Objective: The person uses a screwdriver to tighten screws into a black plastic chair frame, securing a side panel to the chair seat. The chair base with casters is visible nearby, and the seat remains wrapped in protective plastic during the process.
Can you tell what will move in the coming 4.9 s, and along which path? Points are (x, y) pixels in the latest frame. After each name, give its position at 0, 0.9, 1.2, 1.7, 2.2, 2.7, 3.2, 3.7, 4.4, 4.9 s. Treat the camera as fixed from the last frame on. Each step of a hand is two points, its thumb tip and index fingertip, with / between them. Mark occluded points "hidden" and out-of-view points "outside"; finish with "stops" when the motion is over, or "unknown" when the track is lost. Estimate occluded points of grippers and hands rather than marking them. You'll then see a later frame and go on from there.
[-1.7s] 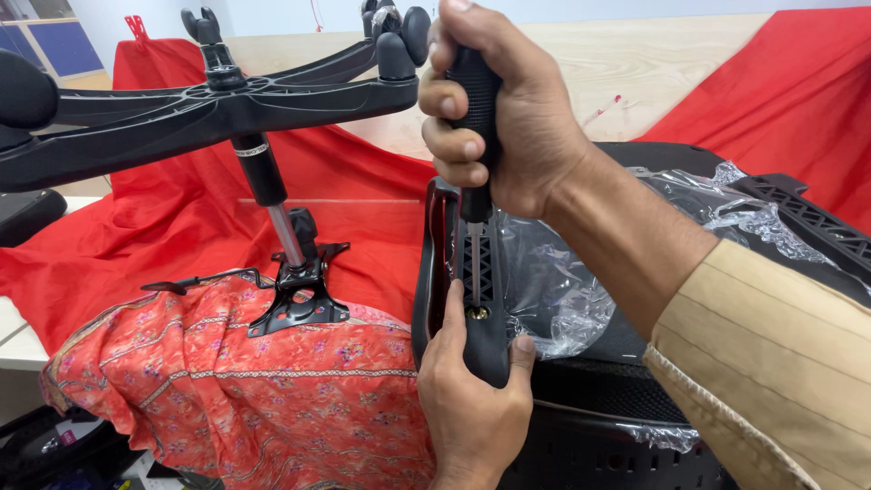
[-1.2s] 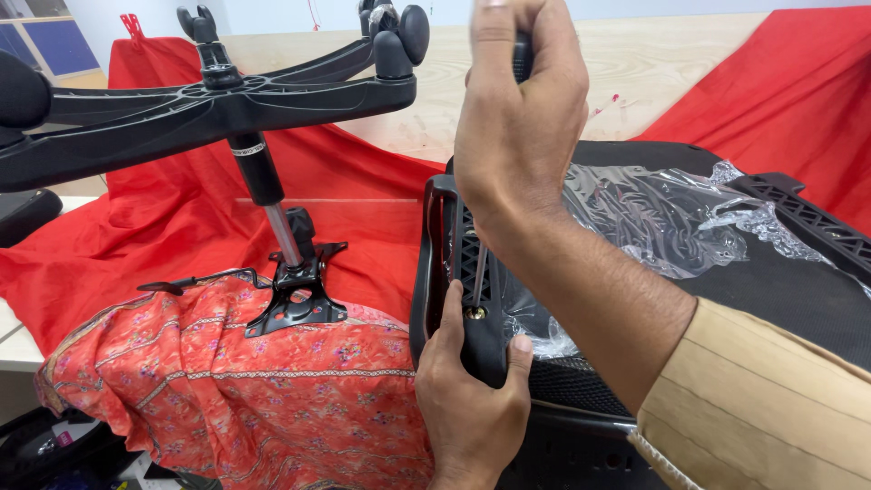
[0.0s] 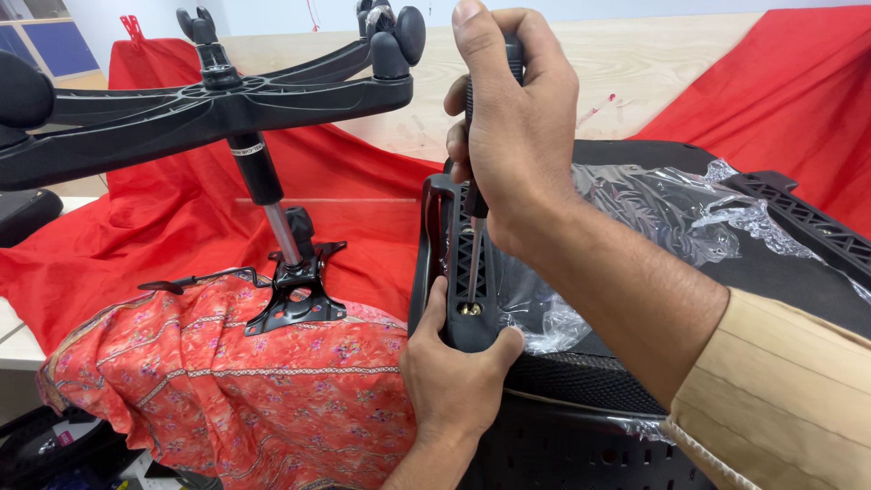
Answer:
black-handled screwdriver: (480, 166) (475, 167) (476, 169) (480, 168) (474, 168) (475, 165) (476, 170) (479, 170) (453, 170) (465, 170)
left hand: (515, 332)/(435, 271) (504, 329)/(449, 273) (503, 331)/(461, 276) (503, 325)/(445, 270) (502, 329)/(453, 273) (500, 328)/(446, 270) (499, 326)/(448, 271) (504, 324)/(442, 274) stops
right hand: (464, 11)/(461, 50) (469, 25)/(478, 58) (472, 35)/(475, 62) (476, 18)/(453, 59) (463, 12)/(458, 70) (468, 10)/(462, 55) (477, 13)/(465, 67) (499, 10)/(467, 54) (432, 16)/(420, 62) (456, 16)/(447, 69)

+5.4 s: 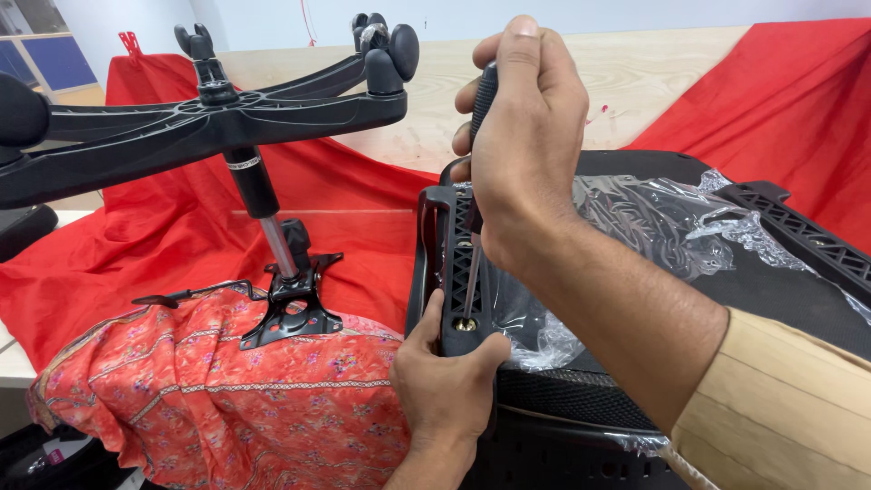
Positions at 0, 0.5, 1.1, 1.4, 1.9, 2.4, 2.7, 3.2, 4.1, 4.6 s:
black-handled screwdriver: (479, 181) (458, 188) (457, 189) (450, 188) (471, 184) (452, 185) (464, 185) (450, 184) (458, 185) (459, 185)
right hand: (520, 23)/(480, 65) (426, 26)/(423, 85) (425, 27)/(422, 92) (418, 19)/(401, 74) (467, 23)/(460, 77) (437, 34)/(416, 76) (463, 20)/(448, 77) (429, 31)/(417, 80) (472, 16)/(434, 73) (440, 17)/(425, 73)

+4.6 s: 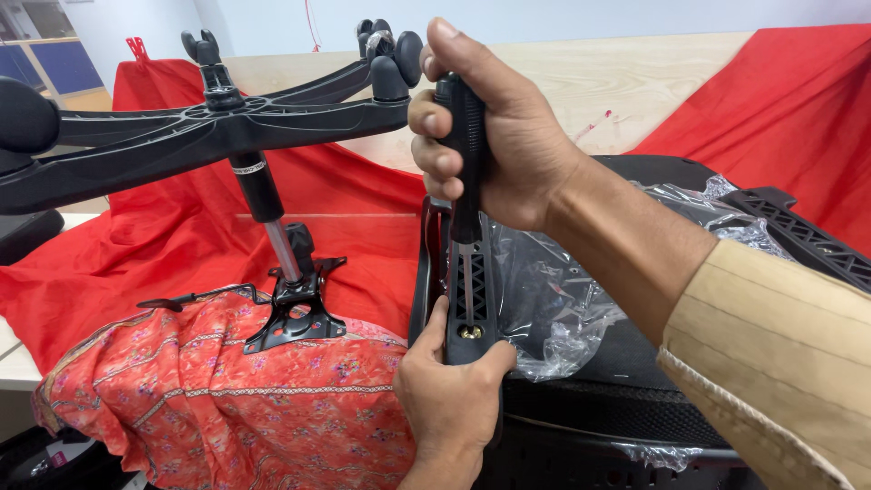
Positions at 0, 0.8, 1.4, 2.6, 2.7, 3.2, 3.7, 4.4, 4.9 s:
black-handled screwdriver: (465, 191) (457, 193) (478, 190) (445, 191) (452, 188) (465, 195) (467, 184) (464, 192) (484, 188)
right hand: (447, 22)/(431, 78) (425, 29)/(409, 96) (474, 25)/(467, 79) (430, 38)/(399, 86) (448, 39)/(416, 82) (435, 32)/(431, 98) (498, 28)/(462, 68) (433, 48)/(415, 96) (483, 59)/(470, 81)

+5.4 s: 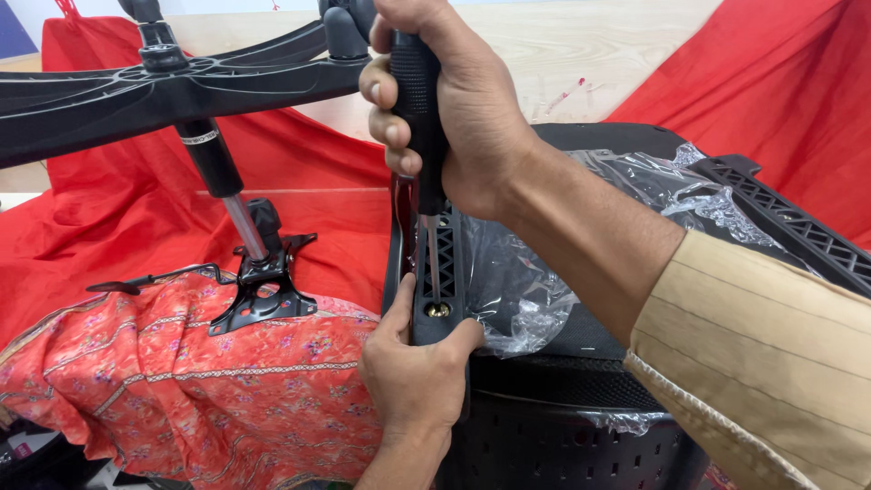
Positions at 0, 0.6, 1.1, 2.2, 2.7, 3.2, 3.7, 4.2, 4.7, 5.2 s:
black-handled screwdriver: (427, 161) (432, 158) (438, 154) (445, 157) (409, 161) (418, 160) (437, 160) (424, 165) (450, 164) (419, 163)
right hand: (392, 5)/(388, 54) outside/(410, 40) outside/(420, 13) outside/(427, 45) outside/(353, 43) outside/(379, 49) outside/(428, 34) outside/(374, 62) outside/(449, 41) outside/(370, 45)

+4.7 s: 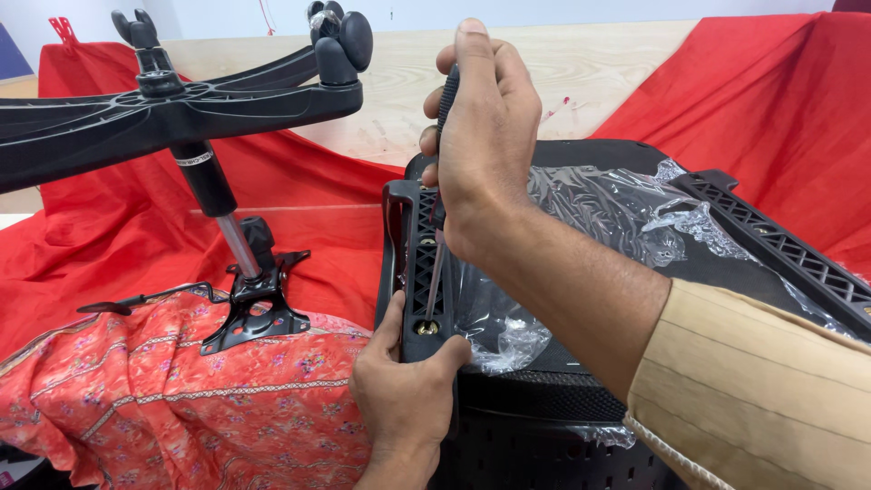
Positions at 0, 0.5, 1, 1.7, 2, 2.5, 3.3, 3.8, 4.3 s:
black-handled screwdriver: (442, 186) (412, 187) (416, 189) (418, 189) (413, 186) (421, 194) (423, 191) (413, 185) (389, 185)
right hand: (471, 30)/(441, 73) (385, 38)/(366, 78) (392, 9)/(368, 94) (390, 28)/(376, 85) (416, 43)/(392, 82) (389, 12)/(381, 84) (375, 30)/(384, 84) (400, 28)/(386, 72) (320, 46)/(349, 99)

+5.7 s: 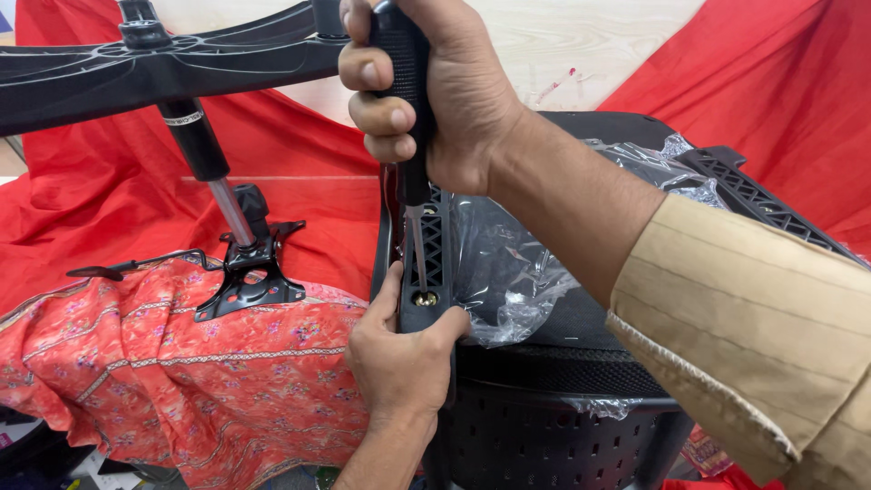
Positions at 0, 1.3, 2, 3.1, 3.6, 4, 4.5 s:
black-handled screwdriver: (410, 147) (420, 145) (431, 144) (424, 144) (422, 149) (408, 142) (410, 147)
right hand: outside/(361, 27) outside/(387, 38) outside/(402, 49) outside/(394, 24) outside/(385, 44) outside/(393, 34) outside/(358, 43)

